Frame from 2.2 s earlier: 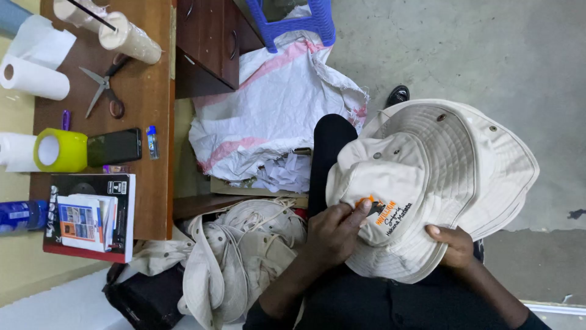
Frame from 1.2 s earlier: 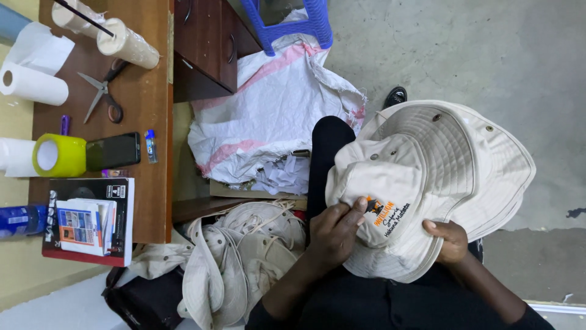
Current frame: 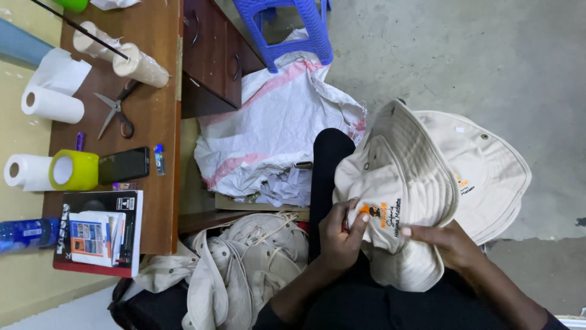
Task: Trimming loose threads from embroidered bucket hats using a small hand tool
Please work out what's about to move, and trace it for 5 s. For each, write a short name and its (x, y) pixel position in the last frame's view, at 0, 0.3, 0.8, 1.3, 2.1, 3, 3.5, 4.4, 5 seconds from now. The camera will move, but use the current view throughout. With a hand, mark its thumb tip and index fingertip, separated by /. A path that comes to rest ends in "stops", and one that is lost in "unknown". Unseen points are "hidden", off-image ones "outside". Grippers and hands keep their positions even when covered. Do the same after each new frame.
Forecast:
beige embroidered bucket hat: (398, 192) (395, 196) (382, 206) (389, 204) (389, 202) (392, 204) (392, 202) (396, 201) (400, 197)
small black thread snips: (346, 222) (351, 212) (364, 228) (372, 240) (369, 239) (373, 239) (370, 232) (377, 230) (375, 239)
left hand: (363, 215)/(357, 202) (355, 220)/(355, 197) (363, 236)/(363, 217) (364, 247)/(371, 232) (365, 247)/(373, 237) (368, 246)/(373, 228) (366, 238)/(371, 225) (369, 237)/(373, 220) (373, 249)/(372, 229)
right hand: (404, 232)/(390, 208) (409, 225)/(396, 208) (396, 229)/(374, 222) (393, 223)/(382, 214) (397, 225)/(387, 222) (396, 232)/(385, 222) (393, 233)/(389, 211) (396, 232)/(387, 223) (400, 224)/(394, 210)

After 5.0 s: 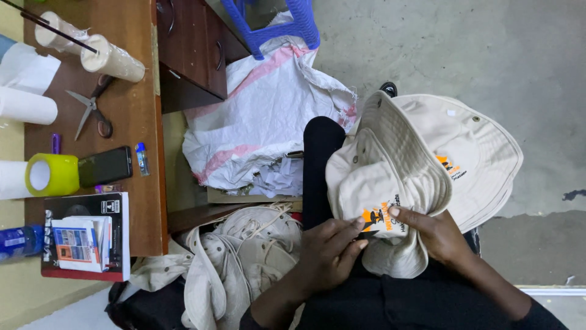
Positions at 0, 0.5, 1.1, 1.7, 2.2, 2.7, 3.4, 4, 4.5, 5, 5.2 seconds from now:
right hand: (391, 213)/(385, 199) (391, 211)/(386, 198) (390, 210)/(384, 198) (397, 225)/(389, 209) (396, 230)/(391, 209) (392, 223)/(388, 205) (391, 215)/(387, 201) (395, 229)/(389, 213) stops

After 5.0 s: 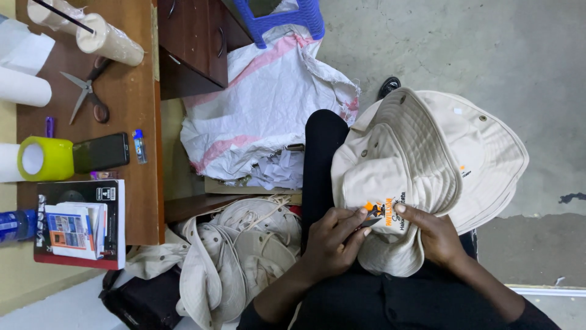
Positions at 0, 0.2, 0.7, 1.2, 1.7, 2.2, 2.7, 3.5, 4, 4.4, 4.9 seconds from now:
small black thread snips: (370, 222) (369, 220) (368, 220) (369, 221) (370, 223) (369, 222) (373, 220) (371, 216) (370, 218) (364, 211) (379, 226)
left hand: (366, 229)/(364, 211) (367, 229)/(364, 211) (366, 228)/(366, 209) (366, 229)/(366, 211) (368, 231)/(367, 213) (366, 231)/(366, 214) (370, 230)/(370, 211) (368, 224)/(367, 209) (365, 219)/(369, 207) (363, 219)/(360, 202) (381, 230)/(382, 212)
right hand: (401, 229)/(398, 206) (401, 230)/(397, 208) (401, 229)/(398, 207) (401, 230)/(399, 207) (402, 223)/(395, 209) (403, 230)/(399, 209) (405, 211)/(393, 204) (403, 228)/(401, 206) (400, 208)/(387, 203) (415, 223)/(416, 200) (411, 219)/(403, 203)

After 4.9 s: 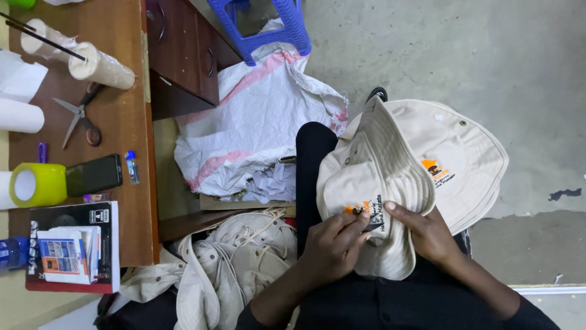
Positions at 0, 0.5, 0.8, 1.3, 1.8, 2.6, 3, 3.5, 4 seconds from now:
beige embroidered bucket hat: (378, 187) (375, 189) (374, 189) (373, 190) (374, 190) (378, 189) (389, 194) (386, 192) (383, 192)
small black thread snips: (364, 229) (369, 227) (368, 225) (365, 224) (367, 226) (375, 228) (381, 232) (380, 229) (377, 227)
left hand: (367, 233)/(367, 215) (367, 232)/(368, 213) (363, 230)/(366, 215) (362, 228)/(362, 213) (363, 230)/(366, 213) (370, 233)/(374, 216) (377, 236)/(380, 222) (375, 232)/(380, 221) (372, 231)/(378, 217)
right hand: (398, 222)/(389, 206) (384, 204)/(386, 181) (381, 204)/(379, 192) (389, 221)/(384, 203) (384, 205)/(383, 188) (391, 205)/(373, 187) (401, 207)/(382, 187) (398, 204)/(382, 184) (395, 204)/(378, 184)

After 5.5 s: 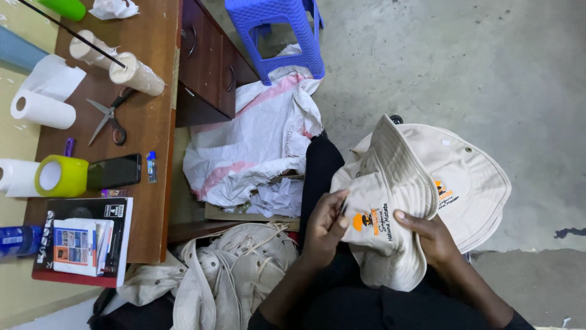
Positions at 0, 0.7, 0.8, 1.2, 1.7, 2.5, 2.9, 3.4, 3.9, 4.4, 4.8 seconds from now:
beige embroidered bucket hat: (386, 204) (377, 201) (379, 201) (378, 204) (379, 207) (375, 208) (372, 200) (365, 191) (372, 177) (366, 195) (361, 189)
small black thread snips: (342, 208) (351, 210) (357, 208) (359, 211) (362, 213) (340, 199) (319, 207) (275, 203) (338, 212) (349, 208) (330, 217)
white embroidery backing piece: hidden hidden hidden hidden hidden hidden hidden hidden (355, 203) (364, 217) (354, 223)
left hand: (346, 217)/(350, 191) (363, 219)/(346, 181) (355, 217)/(349, 182) (353, 216)/(362, 197) (355, 216)/(362, 198) (338, 207)/(344, 188) (326, 202)/(324, 174) (282, 193)/(281, 172) (336, 212)/(346, 205) (356, 210)/(355, 204) (349, 221)/(348, 218)
right hand: (395, 215)/(389, 191) (386, 222)/(381, 206) (383, 212)/(378, 184) (383, 215)/(382, 185) (383, 219)/(379, 190) (378, 220)/(379, 186) (388, 203)/(369, 197) (378, 203)/(373, 180) (369, 229)/(358, 221) (376, 222)/(367, 204) (365, 209)/(351, 193)

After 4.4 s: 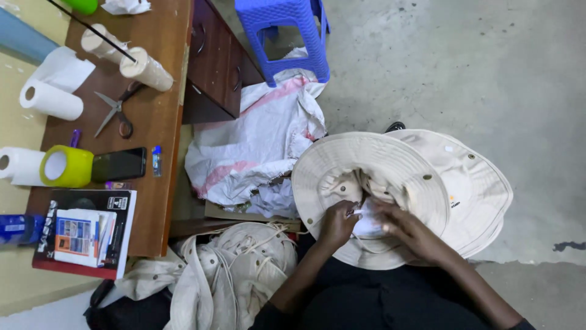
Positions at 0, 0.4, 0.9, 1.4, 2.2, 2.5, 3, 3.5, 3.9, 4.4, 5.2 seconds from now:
beige embroidered bucket hat: (370, 199) (365, 193) (360, 187) (356, 188) (339, 188) (339, 189) (337, 190) (336, 191) (337, 191) (342, 184) (341, 190)
small black thread snips: (352, 212) (333, 220) (319, 203) (325, 207) (325, 206) hidden hidden hidden hidden hidden hidden
white embroidery backing piece: (367, 221) (358, 227) (344, 212) (347, 215) (344, 209) (344, 207) (346, 210) (344, 211) (350, 210) (292, 196) hidden
left hand: (359, 214)/(358, 208) (352, 225)/(351, 221) (335, 203)/(332, 200) (334, 199)/(341, 197) (338, 203)/(338, 201) (342, 201)/(341, 197) (343, 204)/(342, 204) (347, 205)/(344, 205) (347, 205)/(346, 207) (278, 195)/(286, 200) (341, 209)/(333, 212)
right hand: (379, 226)/(371, 209) (368, 213)/(354, 197) (361, 203)/(356, 196) (360, 207)/(355, 200) (360, 205)/(362, 202) (356, 204)/(354, 203) (348, 206)/(348, 201) (347, 208)/(348, 208) (350, 201)/(353, 206) (363, 182)/(360, 189) (346, 194)/(346, 198)

